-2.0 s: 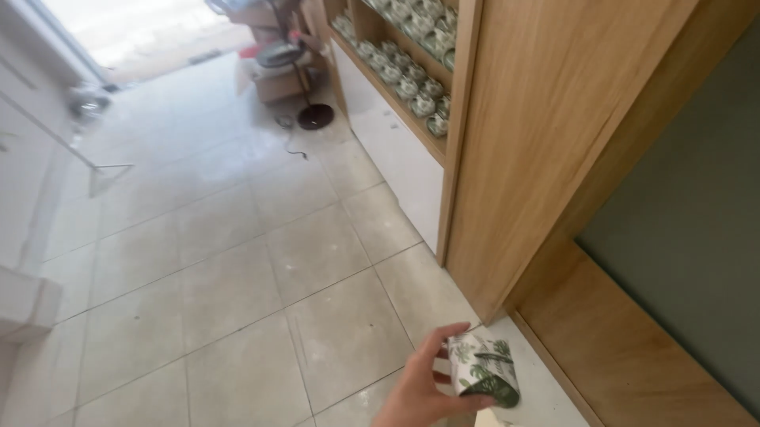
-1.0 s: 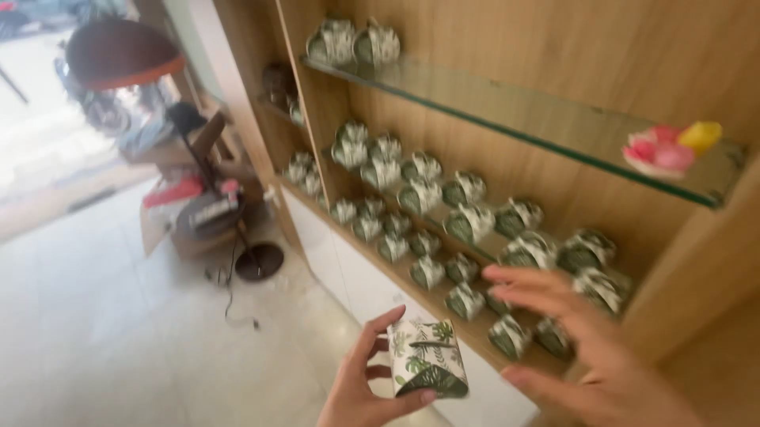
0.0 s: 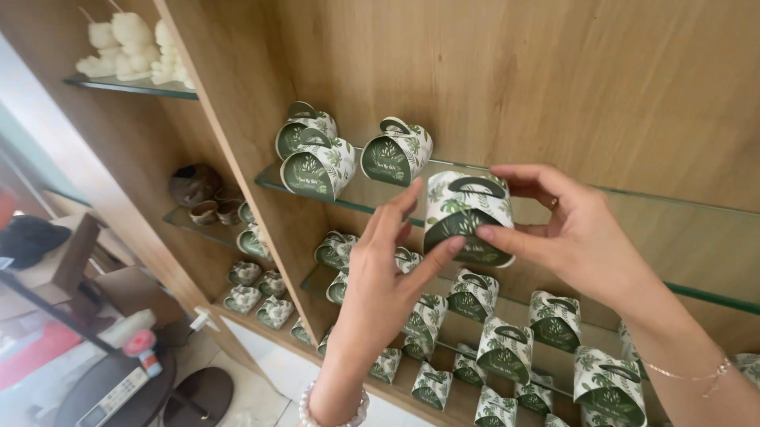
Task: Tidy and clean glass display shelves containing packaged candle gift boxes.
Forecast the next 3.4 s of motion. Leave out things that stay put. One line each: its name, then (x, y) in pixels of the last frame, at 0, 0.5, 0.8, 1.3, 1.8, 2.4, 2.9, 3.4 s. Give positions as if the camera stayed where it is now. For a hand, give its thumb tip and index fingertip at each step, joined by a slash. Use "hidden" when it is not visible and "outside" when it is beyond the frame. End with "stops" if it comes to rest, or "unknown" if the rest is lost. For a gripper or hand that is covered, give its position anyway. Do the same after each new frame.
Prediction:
green and white leaf-print gift box: (469, 217) (385, 156) (383, 156) (362, 153) stops
left hand: (457, 247)/(418, 183) (415, 220)/(402, 177) (412, 222)/(405, 179) (375, 250)/(389, 237) outside outside outside outside
right hand: (492, 237)/(490, 177) (455, 204)/(464, 155) (448, 202)/(465, 157) (506, 217)/(532, 154) outside outside outside outside

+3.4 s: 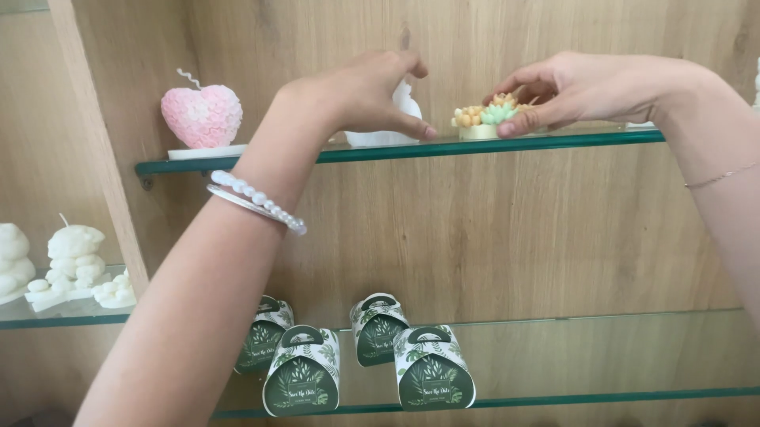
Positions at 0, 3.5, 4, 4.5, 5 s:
green and orange succulent candle: (496, 119) hidden hidden (534, 181) (534, 181)
left hand: (433, 141)/(420, 67) outside outside outside outside/(738, 75)
right hand: (496, 134)/(498, 103) outside outside outside outside

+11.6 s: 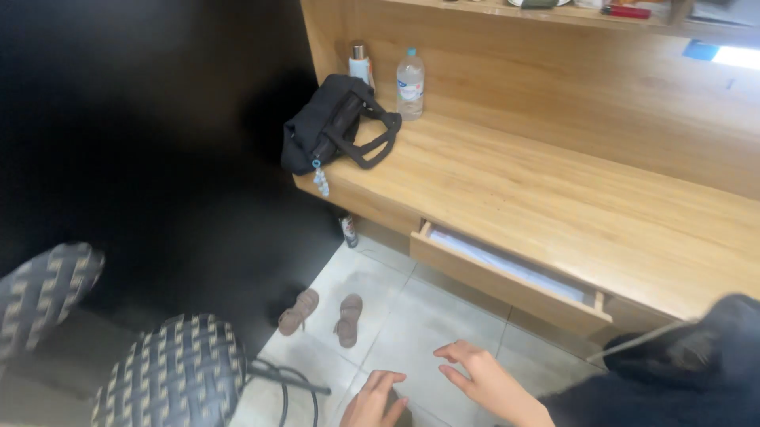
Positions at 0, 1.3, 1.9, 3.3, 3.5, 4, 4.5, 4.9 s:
white cleaning wipe: hidden hidden (381, 83) (355, 367) (306, 404) outside hidden hidden
left hand: (403, 404)/(400, 380) (376, 146)/(369, 124) (375, 138)/(359, 95) (332, 405)/(329, 393) outside outside unknown
right hand: (442, 375)/(438, 359) (430, 137)/(427, 113) (402, 57)/(396, 47) (369, 355)/(362, 345) (299, 361)/(287, 359) unknown

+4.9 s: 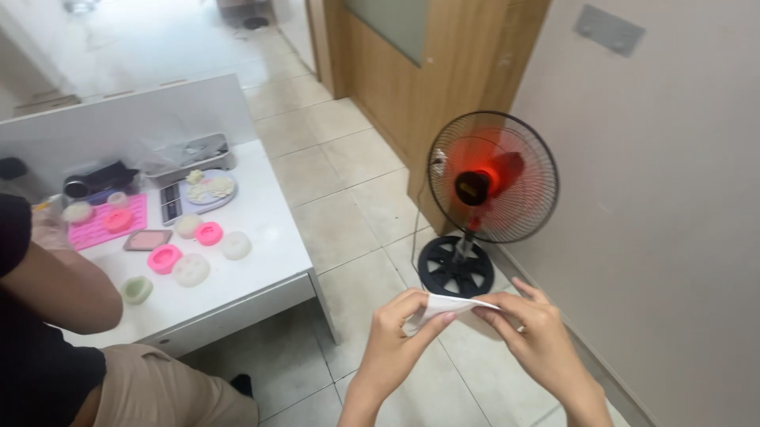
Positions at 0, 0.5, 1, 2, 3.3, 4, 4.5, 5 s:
white cleaning wipe: (454, 308) (374, 173) (351, 106) (301, 47) outside outside outside outside
left hand: (452, 320)/(440, 314) (360, 160)/(344, 144) (341, 100)/(342, 91) (300, 46)/(297, 31) outside outside outside outside
right hand: (484, 315)/(477, 304) (388, 176)/(389, 176) (355, 105)/(356, 107) (314, 50)/(311, 52) outside outside outside outside

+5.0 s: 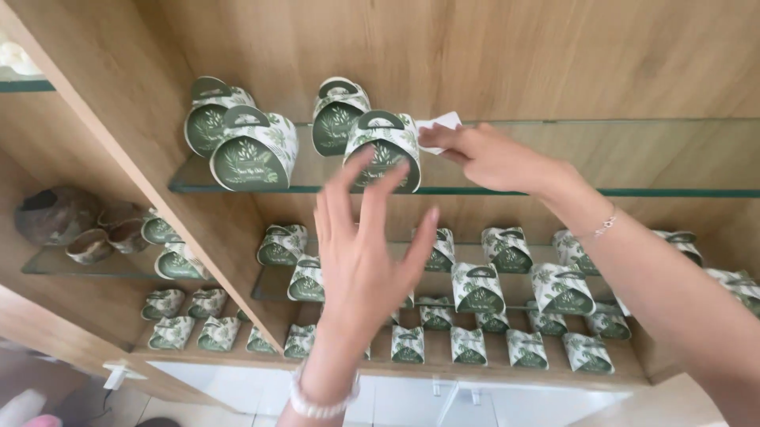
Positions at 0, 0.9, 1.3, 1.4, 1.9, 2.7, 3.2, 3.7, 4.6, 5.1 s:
green and white leaf-print gift box: (382, 152) (382, 152) (382, 152) (382, 152) (382, 152) (353, 150) (331, 146) (274, 194) (324, 160) (309, 154)
white cleaning wipe: (438, 130) (531, 120) (444, 142) (496, 129) outside (451, 147) (395, 158) (393, 156) (572, 114) outside
left hand: (427, 212)/(404, 167) (381, 251)/(350, 222) (397, 183)/(325, 149) (388, 197)/(315, 162) (386, 189)/(319, 151) (386, 167)/(318, 137) (365, 168)/(288, 154) (319, 218)/(215, 211) (354, 190)/(295, 161) (338, 195)/(281, 162)
right hand: (453, 151)/(420, 134) (535, 155)/(512, 136) (478, 167)/(432, 145) (535, 163)/(484, 136) outside (468, 181)/(438, 155) (417, 179)/(377, 164) (417, 190)/(379, 170) (597, 137)/(558, 121) outside

